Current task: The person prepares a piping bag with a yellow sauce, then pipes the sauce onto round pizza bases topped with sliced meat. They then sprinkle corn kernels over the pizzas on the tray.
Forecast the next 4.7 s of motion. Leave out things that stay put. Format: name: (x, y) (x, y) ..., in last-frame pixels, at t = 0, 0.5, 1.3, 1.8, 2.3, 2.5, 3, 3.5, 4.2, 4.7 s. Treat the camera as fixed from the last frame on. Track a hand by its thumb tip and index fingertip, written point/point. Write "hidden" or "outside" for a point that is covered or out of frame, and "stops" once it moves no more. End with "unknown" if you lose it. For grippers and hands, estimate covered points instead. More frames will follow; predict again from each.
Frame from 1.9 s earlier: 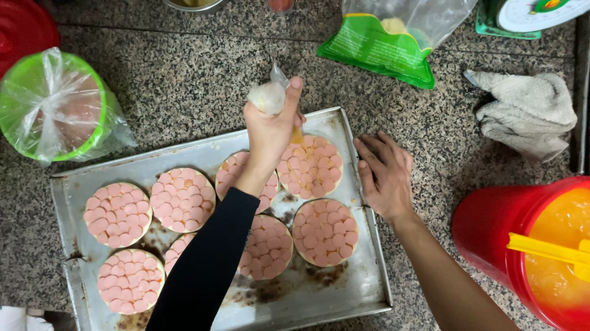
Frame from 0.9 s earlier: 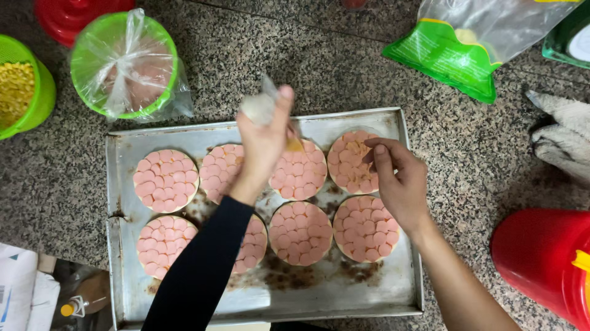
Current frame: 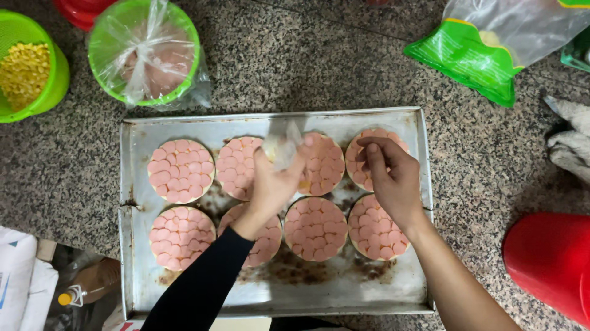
piping bag of yellow sauce: (286, 158) (246, 130) (202, 125) (181, 135) (169, 134) (162, 142) (133, 149) (123, 148) (111, 175) (61, 176)
left hand: (308, 145)/(306, 156) (254, 98)/(265, 123) (212, 94)/(211, 126) (188, 104)/(197, 133) (178, 107)/(188, 129) (149, 104)/(168, 123) (142, 118)/(153, 137) (129, 122)/(138, 144) (120, 149)/(131, 174) (28, 143)/(51, 150)
right hand: (371, 148)/(360, 145) (359, 144)/(349, 141) (320, 141)/(312, 139) (304, 142)/(297, 141) (296, 140)/(288, 138) (293, 137)/(286, 135) (260, 139)/(251, 141) (251, 139)/(245, 142) (233, 140)/(228, 142) (230, 145)/(225, 147)

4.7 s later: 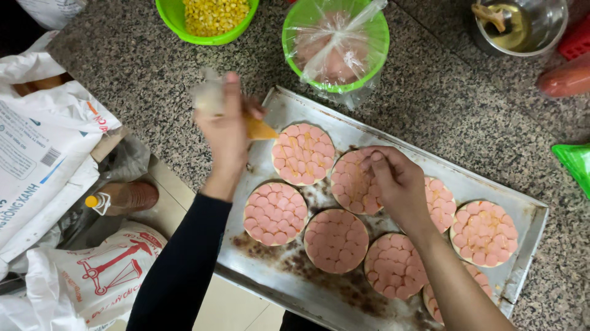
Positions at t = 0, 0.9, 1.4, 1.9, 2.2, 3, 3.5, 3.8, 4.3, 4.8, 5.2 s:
piping bag of yellow sauce: (235, 115) (229, 169) (210, 178) (205, 197) (198, 210) (335, 223) (318, 231) (303, 229) (286, 223) (395, 260) (423, 256)
left hand: (232, 76)/(239, 90) (250, 148)/(253, 171) (226, 154)/(234, 177) (221, 174)/(229, 196) (184, 175)/(201, 185) (364, 208)/(349, 219) (346, 218)/(335, 238) (326, 212)/(317, 233) (301, 196)/(305, 208) (406, 230)/(401, 250) (458, 252)/(436, 268)
right hand: (375, 157)/(363, 155) (344, 186)/(334, 183) (333, 188)/(323, 185) (330, 191)/(321, 188) (342, 191)/(332, 187) (417, 223)/(402, 218) (406, 219)/(393, 214) (401, 221)/(388, 217) (401, 225)/(387, 221) (479, 243)/(463, 236) (499, 264)/(483, 256)

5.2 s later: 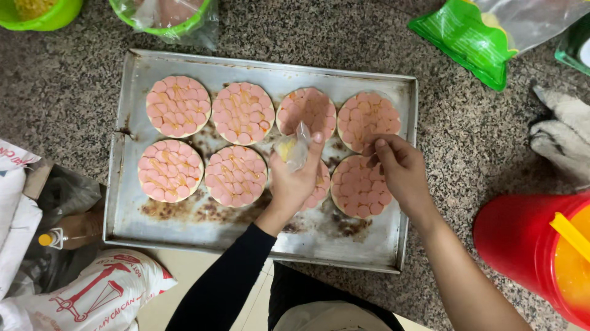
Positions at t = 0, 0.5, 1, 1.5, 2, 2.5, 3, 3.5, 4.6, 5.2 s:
piping bag of yellow sauce: (293, 153) (289, 172) (270, 179) (238, 149) (335, 160) (368, 146) (349, 158) (339, 172) (322, 149) (353, 174)
left hand: (319, 137)/(311, 161) (312, 159)/(305, 177) (295, 167)/(287, 190) (249, 122)/(259, 140) (355, 133)/(354, 155) (401, 140)/(391, 150) (381, 155)/(371, 167) (369, 169)/(357, 183) (252, 109)/(285, 129) (280, 120)/(318, 149)
right hand: (379, 142)/(368, 142) (375, 146)/(364, 145) (363, 146)/(352, 144) (361, 146)/(350, 145) (425, 157)/(411, 154) (428, 176)/(414, 173) (424, 172)/(410, 169) (419, 169)/(406, 165) (423, 185)/(416, 167) (449, 206)/(451, 199)

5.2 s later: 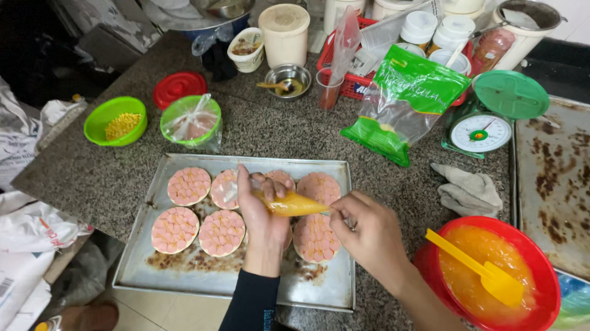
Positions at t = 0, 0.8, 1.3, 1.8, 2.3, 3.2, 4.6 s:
piping bag of yellow sauce: (284, 203) (307, 134) (330, 112) (347, 125) stops
red bucket of sauce with yellow spatula: (487, 274) (487, 274) (487, 274) (487, 274) (470, 254) (443, 164) (451, 161)
green colander of corn kernels: (116, 122) (116, 122) (116, 122) (116, 122) (116, 122) (116, 122) (128, 128)
left hand: (237, 169)/(257, 184) (308, 106)/(315, 99) (341, 115)/(330, 110) (392, 205)/(395, 224) (400, 225)/(421, 255) (392, 149)/(408, 162) (130, 146)/(144, 152)
right hand: (337, 215)/(339, 211) (363, 154)/(341, 151) (464, 169)/(444, 164) outside (585, 282)/(506, 276) (529, 189)/(495, 186) (237, 133)/(235, 140)

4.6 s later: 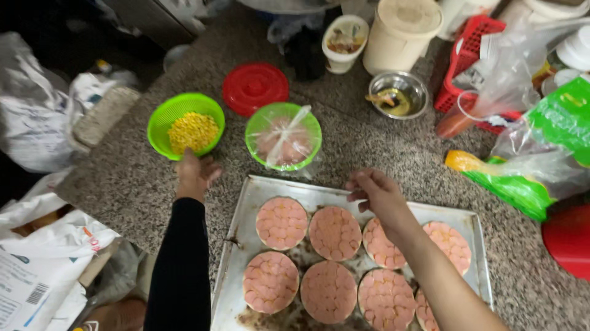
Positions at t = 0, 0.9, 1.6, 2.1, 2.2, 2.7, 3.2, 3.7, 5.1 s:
green colander of corn kernels: (186, 127) (485, 221) (538, 329) outside outside outside stops
handful of corn kernels: hidden hidden hidden hidden hidden outside (549, 314) (334, 254) (280, 225)
left hand: (188, 149)/(199, 155) (429, 226)/(423, 213) (500, 315)/(488, 300) (524, 321)/(498, 305) (525, 314)/(497, 294) (563, 326)/(539, 313) outside/(517, 315) (349, 274)/(339, 249) (269, 214)/(276, 209)
right hand: (361, 173)/(351, 178) outside/(582, 259) (527, 322)/(549, 307) (541, 296)/(538, 311) (541, 304)/(533, 317) (552, 317)/(540, 326) (532, 283)/(535, 300) (330, 229)/(320, 229) (287, 224)/(285, 213)

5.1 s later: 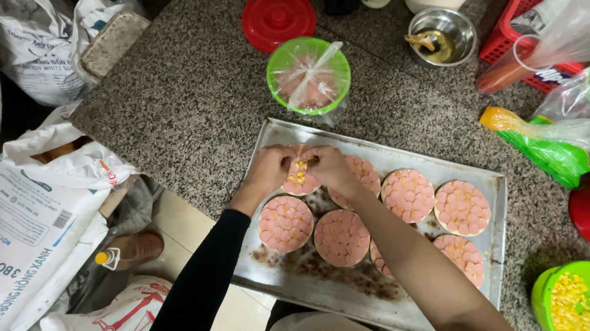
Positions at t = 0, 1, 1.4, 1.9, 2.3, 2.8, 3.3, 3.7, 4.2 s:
green colander of corn kernels: (566, 299) (566, 299) (566, 299) (566, 299) (569, 304) (574, 306) (587, 310) stops
handful of corn kernels: hidden hidden hidden hidden hidden (548, 273) (568, 290) (443, 223) (357, 178)
left hand: (289, 159)/(297, 154) (286, 166)/(295, 161) (281, 158)/(287, 153) (457, 205)/(461, 197) (531, 288)/(514, 258) (529, 290)/(515, 265) (533, 280)/(522, 264) (469, 247)/(464, 218) (359, 183)/(364, 174)
right hand: (306, 171)/(304, 160) (311, 169)/(310, 166) (334, 162)/(328, 165) (535, 244)/(522, 249) (555, 268)/(563, 269) (546, 259)/(539, 265) (565, 265)/(564, 282) (433, 193)/(420, 196) (354, 180)/(349, 174)

